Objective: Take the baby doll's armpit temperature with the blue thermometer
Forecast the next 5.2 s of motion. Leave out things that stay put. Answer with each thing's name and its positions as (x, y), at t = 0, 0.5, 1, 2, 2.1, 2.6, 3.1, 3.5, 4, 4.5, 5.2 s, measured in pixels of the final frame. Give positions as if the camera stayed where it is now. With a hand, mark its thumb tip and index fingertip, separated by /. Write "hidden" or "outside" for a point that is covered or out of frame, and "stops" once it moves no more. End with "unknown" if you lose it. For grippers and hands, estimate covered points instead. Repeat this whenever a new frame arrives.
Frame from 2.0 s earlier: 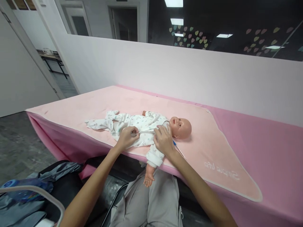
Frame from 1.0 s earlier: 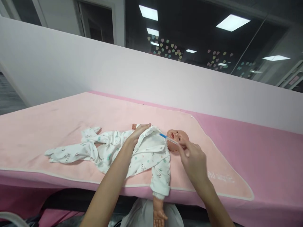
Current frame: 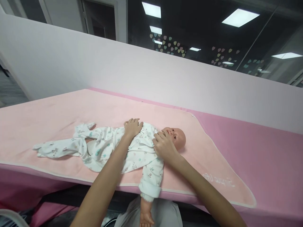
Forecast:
left hand: (142, 122)/(141, 120) (142, 124)/(137, 127) (142, 123)/(136, 127) (142, 123)/(136, 127) (142, 124)/(136, 127) (142, 124)/(136, 127) (142, 123)/(136, 128) (142, 123)/(136, 127) (140, 121)/(136, 121) (151, 130)/(150, 129) (142, 121)/(141, 119)
right hand: (155, 143)/(154, 146) (182, 126)/(177, 125) (182, 127)/(178, 127) (182, 127)/(177, 127) (183, 127)/(178, 126) (182, 127)/(178, 127) (181, 127)/(176, 128) (181, 128)/(177, 128) (182, 128)/(178, 129) (184, 129)/(181, 126) (149, 125)/(146, 125)

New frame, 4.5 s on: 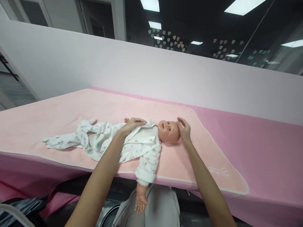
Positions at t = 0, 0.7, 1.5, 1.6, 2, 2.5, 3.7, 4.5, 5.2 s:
blue-tipped thermometer: hidden hidden (176, 116) (170, 113) (166, 106) (167, 107) hidden (171, 147) (171, 147)
left hand: (147, 124)/(147, 123) (139, 115)/(138, 114) (145, 130)/(147, 128) (144, 128)/(147, 126) (143, 126)/(146, 124) (143, 126)/(146, 124) (150, 129)/(151, 129) (150, 131)/(150, 132) (147, 132)/(150, 132)
right hand: (179, 122)/(176, 119) (146, 119)/(143, 120) (181, 97)/(183, 105) (179, 99)/(182, 107) (175, 100)/(181, 107) (174, 97)/(182, 107) (164, 145)/(159, 144) (151, 134)/(149, 130) (152, 134)/(149, 129)

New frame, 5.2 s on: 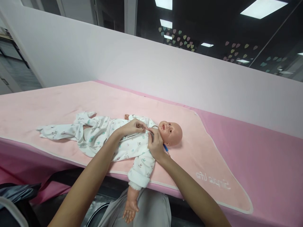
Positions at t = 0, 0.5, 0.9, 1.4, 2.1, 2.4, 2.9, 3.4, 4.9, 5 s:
left hand: (146, 132)/(149, 132) (146, 132)/(145, 129) (147, 130)/(147, 131) (140, 138)/(144, 129) (136, 137)/(138, 132) (137, 136)/(137, 134) (135, 136)/(135, 135) (134, 132)/(134, 135) (123, 140)/(124, 134) (122, 140)/(123, 134)
right hand: (151, 134)/(148, 129) (152, 134)/(147, 133) (150, 134)/(145, 132) (145, 134)/(142, 128) (139, 134)/(138, 135) (140, 133)/(139, 135) (140, 134)/(139, 136) (135, 135)/(137, 135) (129, 138)/(126, 136) (130, 138)/(124, 138)

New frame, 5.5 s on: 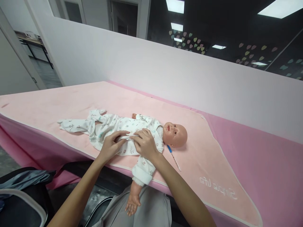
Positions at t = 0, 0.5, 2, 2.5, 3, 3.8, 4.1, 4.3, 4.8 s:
blue-tipped thermometer: (174, 158) (174, 158) (174, 158) (174, 158) (172, 154) (177, 161) (176, 162) (198, 145) (177, 103)
left hand: (126, 138)/(129, 134) (129, 139)/(131, 137) (126, 138)/(130, 139) (130, 137)/(130, 139) (132, 140)/(133, 136) (131, 121)/(131, 127) (127, 120)/(129, 127) (127, 121)/(129, 126) (127, 123)/(129, 126)
right hand: (135, 139)/(130, 138) (131, 140)/(132, 138) (132, 137)/(134, 138) (133, 137)/(134, 138) (170, 157)/(168, 151) (188, 168)/(184, 167) (190, 167)/(186, 175) (201, 148)/(203, 161) (187, 103)/(193, 117)

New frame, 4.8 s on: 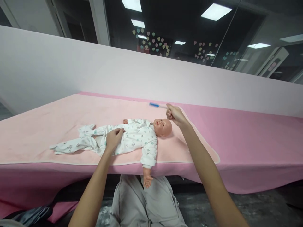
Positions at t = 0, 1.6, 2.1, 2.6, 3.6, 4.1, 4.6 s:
blue-tipped thermometer: (160, 106) (154, 104) (163, 120) (169, 143) (166, 138) stops
right hand: (166, 104)/(171, 112) (160, 102)/(165, 108) (172, 115)/(177, 123) (177, 141)/(177, 150) (149, 129)/(145, 127) stops

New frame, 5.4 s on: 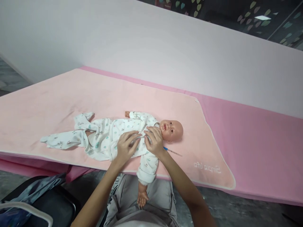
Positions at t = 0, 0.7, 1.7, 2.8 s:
left hand: (139, 139)/(141, 136) (138, 138)/(140, 136) (138, 138)/(141, 137) (127, 145)/(128, 144)

